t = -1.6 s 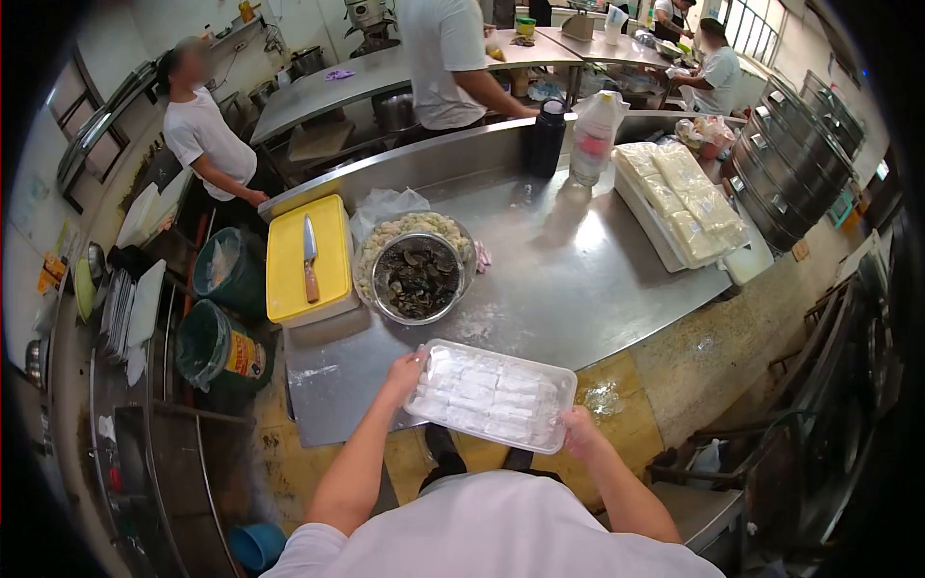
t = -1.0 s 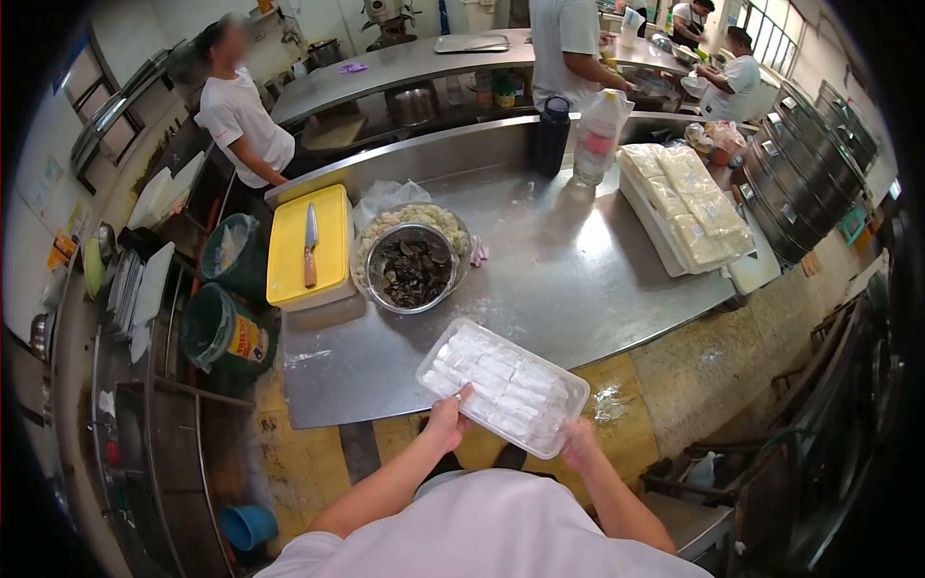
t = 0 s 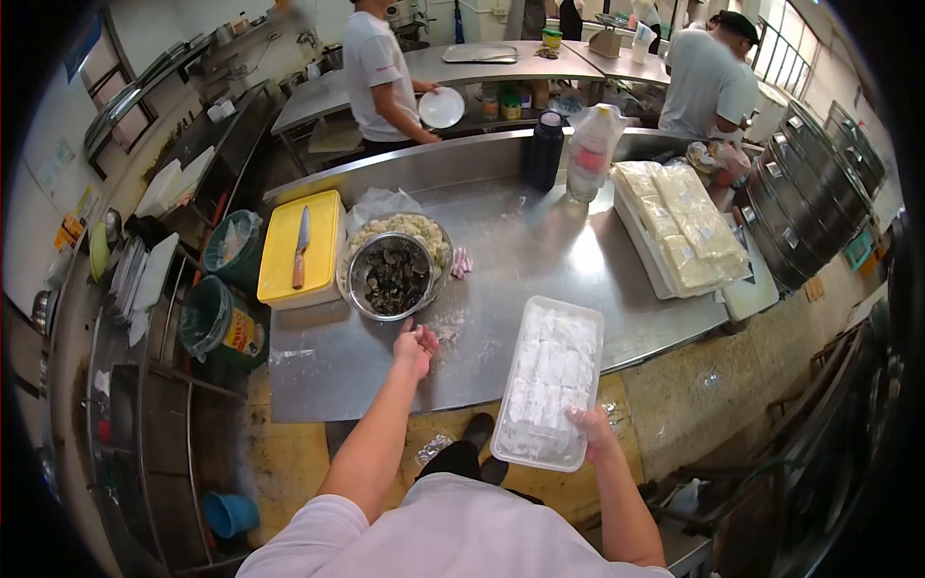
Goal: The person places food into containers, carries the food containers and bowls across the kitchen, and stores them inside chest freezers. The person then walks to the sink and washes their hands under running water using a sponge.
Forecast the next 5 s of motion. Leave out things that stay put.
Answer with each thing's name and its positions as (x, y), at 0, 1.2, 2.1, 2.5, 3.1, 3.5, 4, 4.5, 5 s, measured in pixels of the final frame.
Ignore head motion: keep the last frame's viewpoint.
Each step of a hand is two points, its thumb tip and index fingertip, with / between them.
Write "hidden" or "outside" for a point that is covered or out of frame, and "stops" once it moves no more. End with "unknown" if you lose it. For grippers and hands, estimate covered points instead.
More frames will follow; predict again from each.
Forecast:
clear plastic container of white rolls: (549, 383) (554, 328) (540, 324) (606, 352) (780, 436) (822, 426) (854, 387) (861, 328) (864, 299)
large metal bowl of shrimp filling: (396, 260) (404, 287) (406, 295) (441, 302) (747, 322) (814, 340) (837, 324) (847, 293) (850, 269)
small metal colander of dark mushrooms: (390, 275) (382, 299) (380, 305) (408, 301) (761, 298) (828, 313) (845, 301) (853, 275) (854, 255)
left hand: (418, 328)/(415, 320) (404, 351)/(400, 342) (407, 353)/(406, 343) (405, 362)/(410, 342) (727, 350)/(722, 329) (803, 343)/(796, 333) (829, 314)/(823, 316) (842, 288)/(839, 290) (846, 264)/(843, 265)
right hand: (570, 410)/(561, 401) (581, 347)/(571, 348) (563, 342)/(555, 344) (620, 381)/(611, 373) (779, 466)/(773, 456) (820, 449)/(814, 442) (856, 399)/(851, 399) (864, 339)/(860, 338) (867, 305)/(864, 306)

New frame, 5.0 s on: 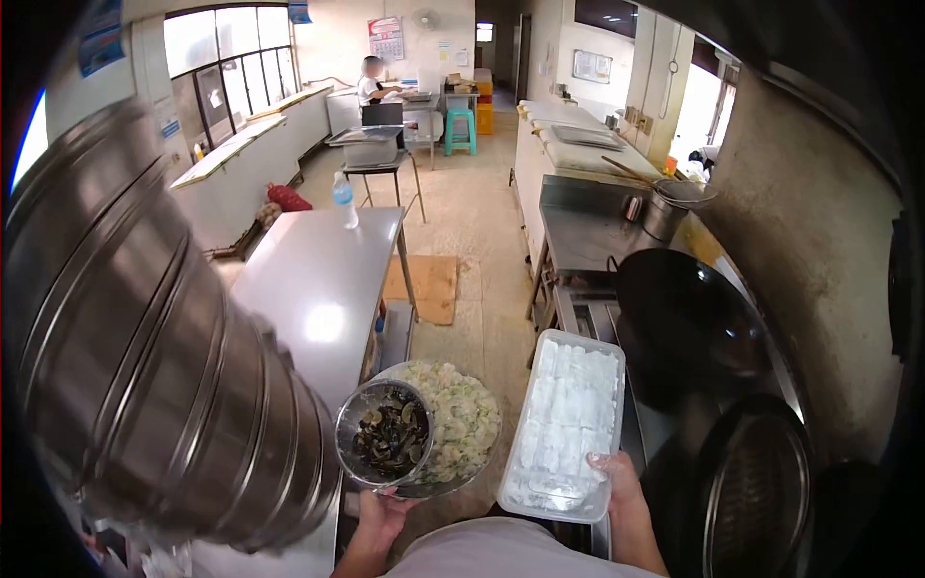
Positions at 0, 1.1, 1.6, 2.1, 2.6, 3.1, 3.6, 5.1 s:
clear plastic container of white rolls: (565, 426) (491, 137) (478, 109) (449, 94) (401, 92) (355, 97) (322, 95) (283, 99)
large metal bowl of shrimp filling: (432, 428) (443, 145) (447, 117) (424, 109) (385, 110) (336, 111) (305, 109) (269, 115)
small metal colander of dark mushrooms: (384, 431) (426, 145) (434, 119) (415, 112) (378, 112) (330, 113) (300, 110) (266, 116)
left hand: (391, 488)/(398, 463) (429, 152)/(430, 155) (438, 122)/(438, 125) (420, 114)/(420, 116) (389, 112)/(385, 116) (339, 112)/(336, 116) (307, 110)/(305, 113) (273, 114)/(270, 118)
right hand: (590, 458)/(581, 447) (504, 144)/(504, 147) (492, 114)/(494, 117) (460, 97)/(462, 100) (410, 95)/(408, 97) (364, 98)/(362, 101) (329, 96)/(327, 99) (290, 98)/(291, 101)

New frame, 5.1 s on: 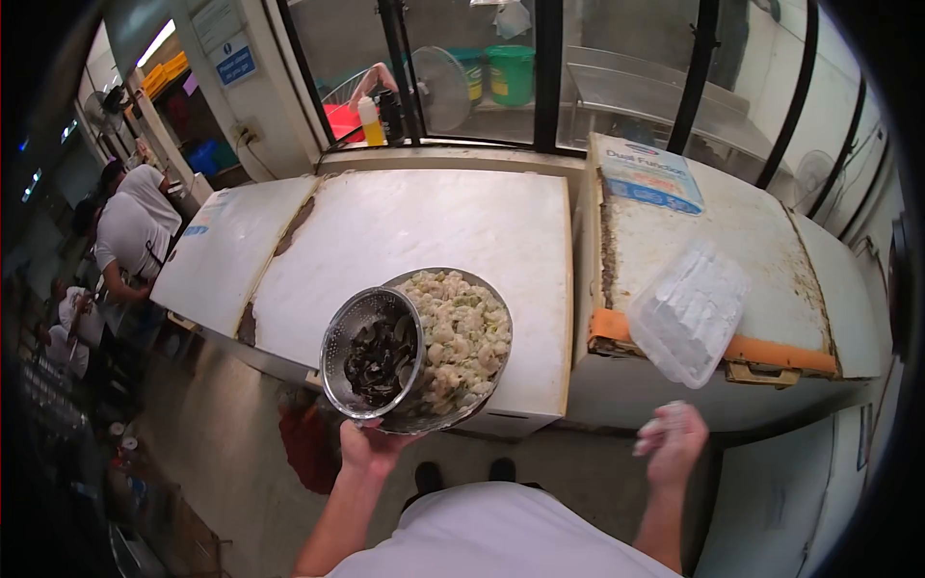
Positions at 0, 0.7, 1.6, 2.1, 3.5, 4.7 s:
large metal bowl of shrimp filling: (434, 348) (238, 401) (273, 334) (298, 271) (397, 254) (360, 281)
small metal colander of dark mushrooms: (373, 353) (205, 422) (237, 342) (260, 275) (372, 248) (327, 277)
worn white freezer lid with yellowed handle: (419, 275) (381, 286) (353, 203) (379, 167) (362, 122) (355, 146)
left hand: (377, 419)/(394, 384) (226, 468)/(229, 443) (240, 388)/(256, 365) (260, 316)/(276, 300) (366, 280)/(374, 277) (316, 318)/(326, 311)
right hand: (678, 402)/(659, 414) (363, 390)/(362, 383) (308, 237)/(297, 224) (296, 145)/(294, 137) (335, 112)/(332, 107) (309, 124)/(299, 118)

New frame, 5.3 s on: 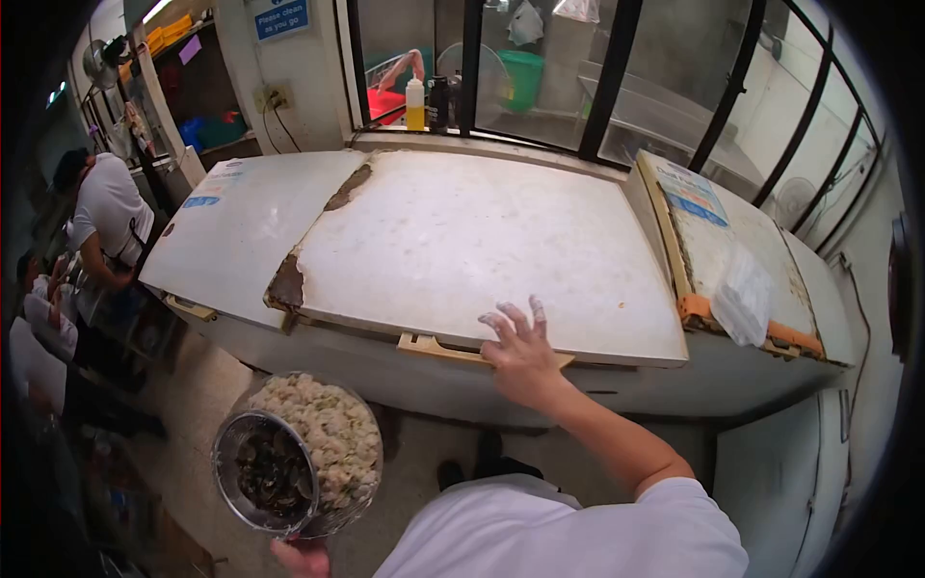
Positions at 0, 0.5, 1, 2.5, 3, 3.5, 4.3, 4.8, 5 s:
large metal bowl of shrimp filling: (303, 452) (323, 458) (578, 416) (790, 428) (745, 457) (728, 453) stops
small metal colander of dark mushrooms: (264, 471) (278, 474) (442, 449) (772, 392) (742, 407) (719, 403) stops
worn white freezer lid with yellowed handle: (484, 253) (493, 267) (632, 253) hidden hidden hidden hidden hidden hidden
white freezer lid with blue label and white handle: hidden (859, 450) (859, 450) (859, 450) (859, 450) outside outside hidden hidden
left hand: (288, 525)/(288, 495) (297, 530)/(301, 501) outside/(465, 515) (757, 404)/(753, 403) (713, 432)/(712, 423) (688, 434)/(688, 427) (692, 436)/(691, 431) (691, 427)/(689, 427) (691, 423)/(688, 428)
right hand: (497, 354)/(496, 350) (497, 400)/(494, 386) (715, 432)/(703, 422) (792, 485)/(781, 468) (754, 506)/(734, 484) outside unknown

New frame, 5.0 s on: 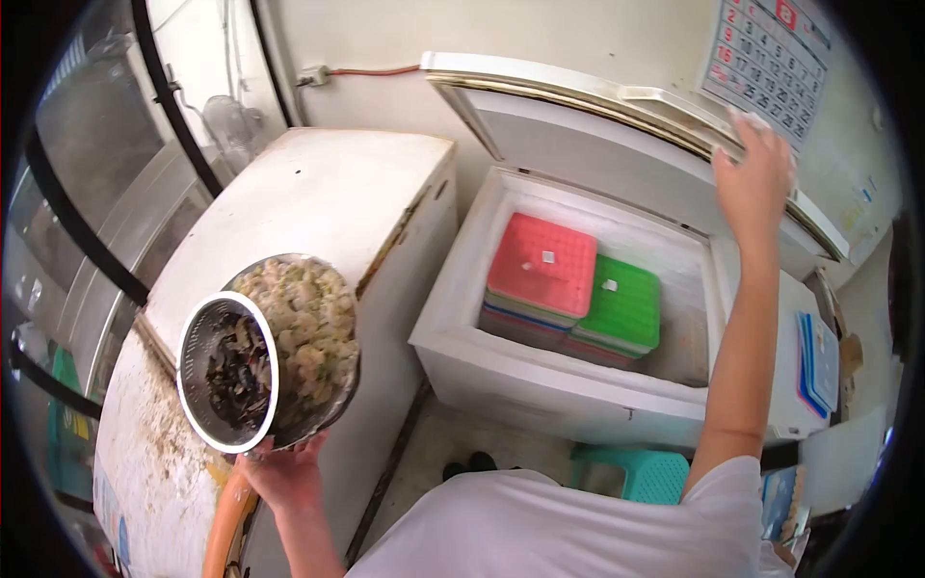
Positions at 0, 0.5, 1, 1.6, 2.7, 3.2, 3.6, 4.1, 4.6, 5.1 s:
large metal bowl of shrimp filling: (283, 351) (279, 349) (419, 325) (653, 301) (634, 299) stops
small metal colander of dark mushrooms: (228, 371) (222, 373) (380, 334) (636, 279) (623, 287) (625, 283) (628, 277) (625, 285) (634, 272) (688, 316)
left hand: (246, 436)/(264, 411) (256, 439)/(260, 408) (371, 430)/(367, 385) (625, 315)/(628, 310) (609, 317)/(610, 318) (603, 314)/(595, 313) (589, 329)/(581, 322) (587, 338)/(577, 324) (565, 344)/(556, 322) (567, 345)/(563, 322)
right hand: (722, 147)/(730, 113) (346, 331)/(341, 342) (508, 349)/(496, 349) (680, 332)/(670, 326) (669, 315)/(660, 312) (645, 298)/(643, 297) (644, 303)/(640, 296) (641, 306)/(637, 307) (649, 298)/(646, 296) (682, 338)/(677, 333)

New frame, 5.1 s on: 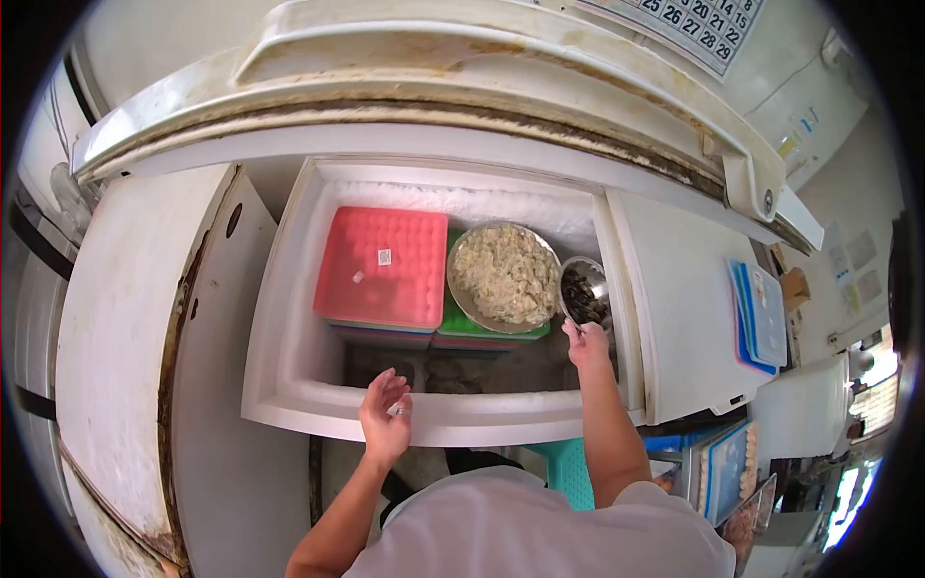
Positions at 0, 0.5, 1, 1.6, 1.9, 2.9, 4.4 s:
small metal colander of dark mushrooms: (585, 293) (593, 302) (597, 315) (606, 340) hidden hidden hidden
left hand: (403, 400)/(392, 372) (406, 400)/(395, 375) (408, 397)/(398, 372) (367, 481)/(354, 461) outside/(268, 570) unknown
right hand: (579, 323)/(572, 318) (591, 313)/(587, 310) (586, 317)/(583, 319) (534, 348)/(539, 338) (306, 522)/(296, 512) unknown

